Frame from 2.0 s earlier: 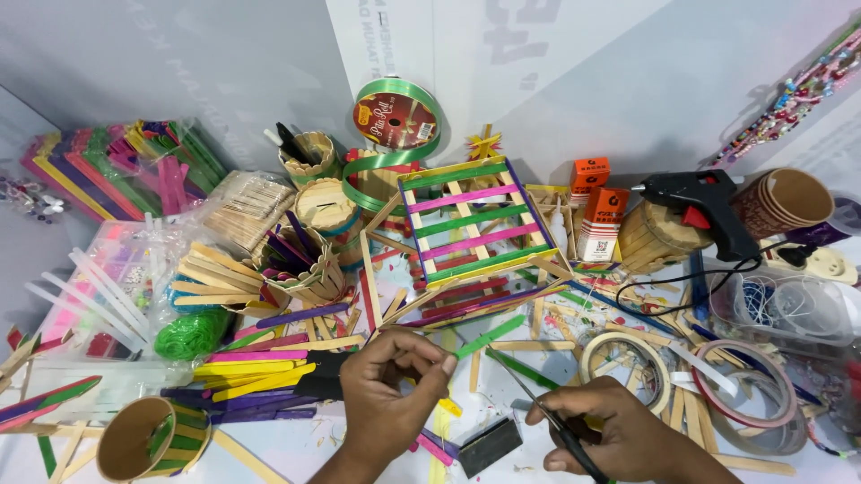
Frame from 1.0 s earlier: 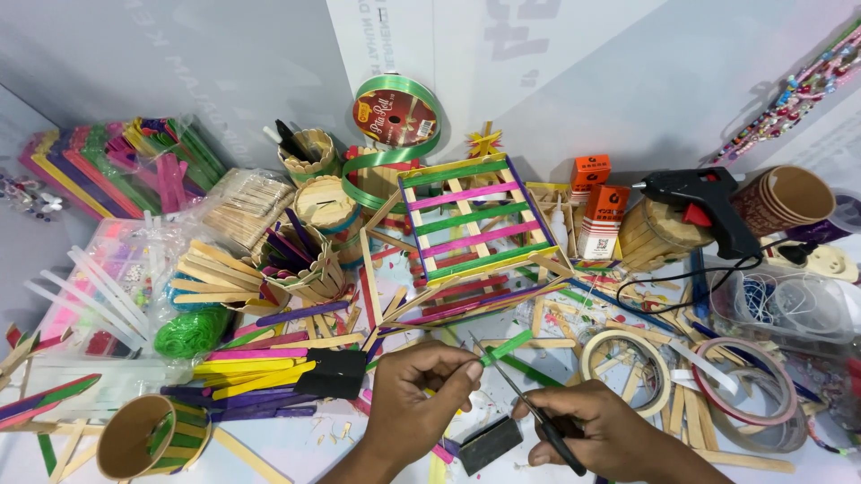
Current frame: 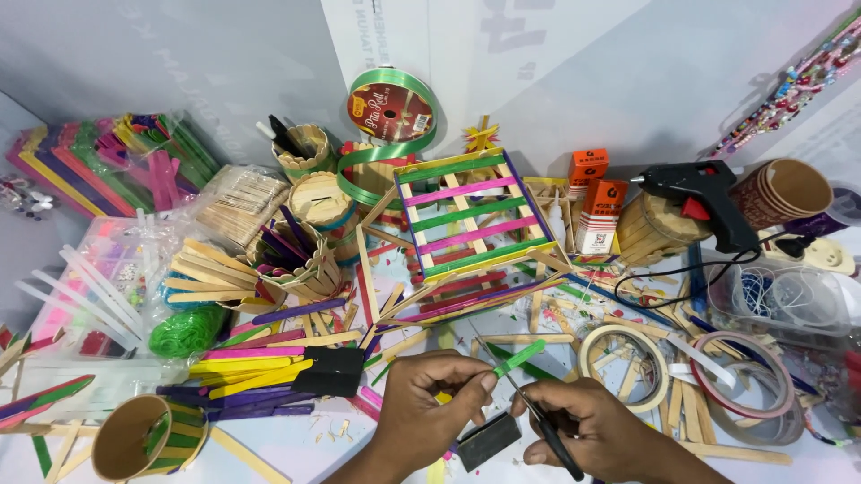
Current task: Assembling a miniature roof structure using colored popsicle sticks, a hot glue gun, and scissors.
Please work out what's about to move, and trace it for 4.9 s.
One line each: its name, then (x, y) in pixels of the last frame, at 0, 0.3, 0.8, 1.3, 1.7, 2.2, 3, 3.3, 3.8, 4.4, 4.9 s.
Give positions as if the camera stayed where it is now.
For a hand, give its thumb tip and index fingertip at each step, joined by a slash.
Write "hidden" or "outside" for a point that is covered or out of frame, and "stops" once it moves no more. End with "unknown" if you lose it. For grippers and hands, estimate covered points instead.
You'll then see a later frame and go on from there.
green popsicle stick: (518, 359) (518, 358) (496, 374) (496, 364) (498, 366) (495, 367) (493, 370) (493, 363) (492, 361) (492, 360) (473, 341)
black-handled scissors: (531, 406) (529, 404) (531, 402) (526, 401) (525, 406) (523, 400) (529, 401) (529, 402) (520, 401) (520, 399) (539, 377)
left hand: (495, 379)/(498, 388) (494, 378)/(497, 388) (495, 378)/(496, 390) (496, 374)/(495, 365) (501, 377)/(496, 377) (501, 377)/(498, 378) (497, 378)/(486, 377) (498, 376)/(487, 355) (499, 375)/(490, 356) (501, 375)/(490, 358) (473, 356)/(469, 330)
right hand: (521, 452)/(511, 413) (520, 449)/(511, 412) (519, 450)/(512, 411) (518, 444)/(500, 405) (512, 451)/(500, 407) (511, 447)/(506, 408) (514, 440)/(502, 395) (514, 441)/(502, 400) (508, 443)/(495, 404) (506, 443)/(502, 407) (539, 436)/(533, 390)

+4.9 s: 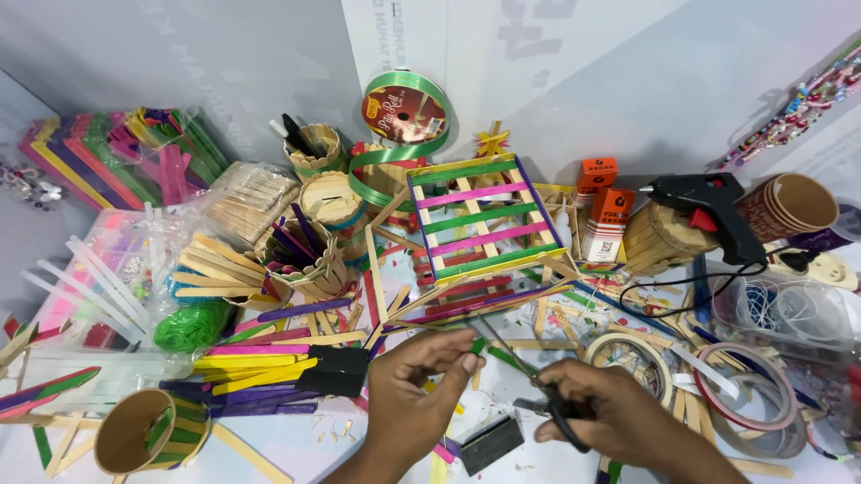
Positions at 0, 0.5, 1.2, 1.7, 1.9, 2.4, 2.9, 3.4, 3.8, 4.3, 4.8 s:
black-handled scissors: (541, 383) (536, 408) stops
left hand: (477, 360)/(474, 334) (478, 359)/(477, 330) (483, 359)/(491, 326) (479, 330)/(485, 281) (477, 321)/(483, 281) (481, 314)/(487, 279) (479, 313)/(490, 277) (478, 314)/(488, 278) (478, 314)/(485, 281) (479, 313)/(486, 275) (470, 319)/(479, 289)
right hand: (540, 442)/(535, 396) (552, 457)/(550, 417) (501, 354)/(494, 348) (507, 311)/(501, 303) (505, 308)/(499, 298) (501, 306)/(495, 295) stops

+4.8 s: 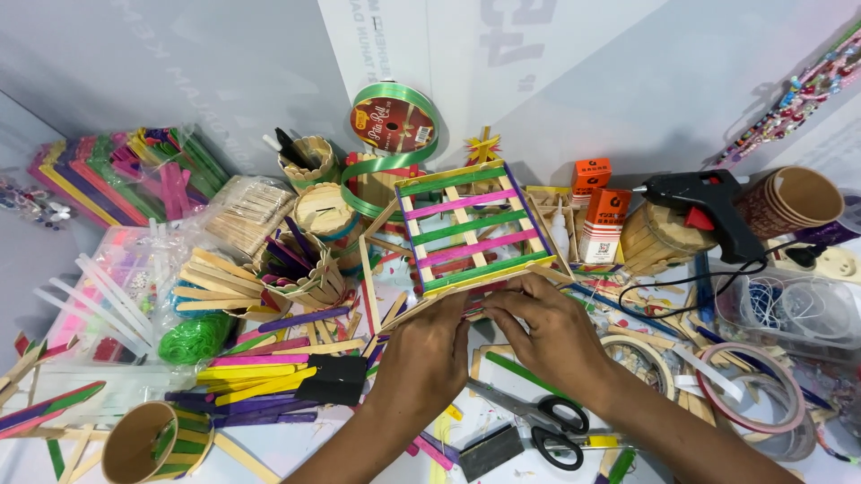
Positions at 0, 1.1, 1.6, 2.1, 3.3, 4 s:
green popsicle stick: hidden hidden hidden hidden (482, 321) (500, 340)
left hand: (464, 324)/(472, 295) (476, 317)/(481, 287) (476, 318)/(481, 281) (476, 320)/(481, 282) (472, 332)/(485, 285) (509, 350)/(532, 352)
right hand: (490, 312)/(483, 298) (494, 312)/(484, 299) (501, 311)/(486, 291) (494, 311)/(491, 303) (497, 323)/(497, 322) (508, 369)/(519, 366)

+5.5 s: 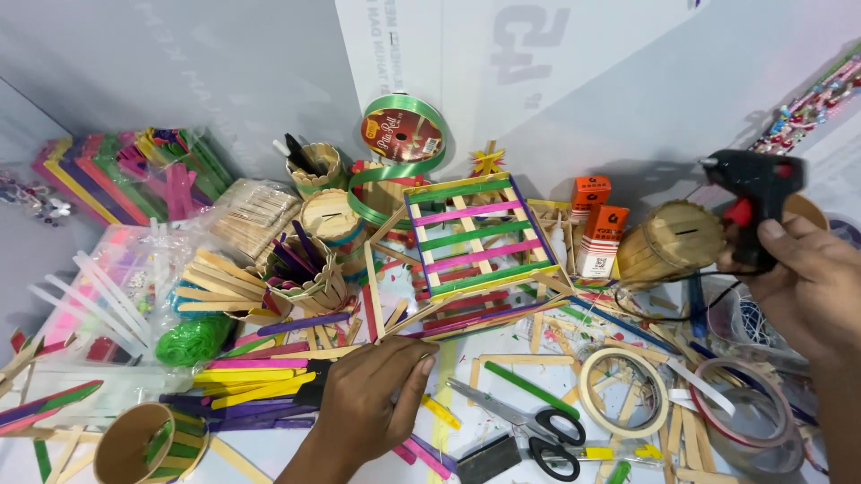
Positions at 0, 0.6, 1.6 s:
black hot glue gun: (756, 191) (699, 329) (520, 371)
right hand: (764, 225)/(742, 220) (672, 369)/(674, 312) (544, 364)/(517, 336)

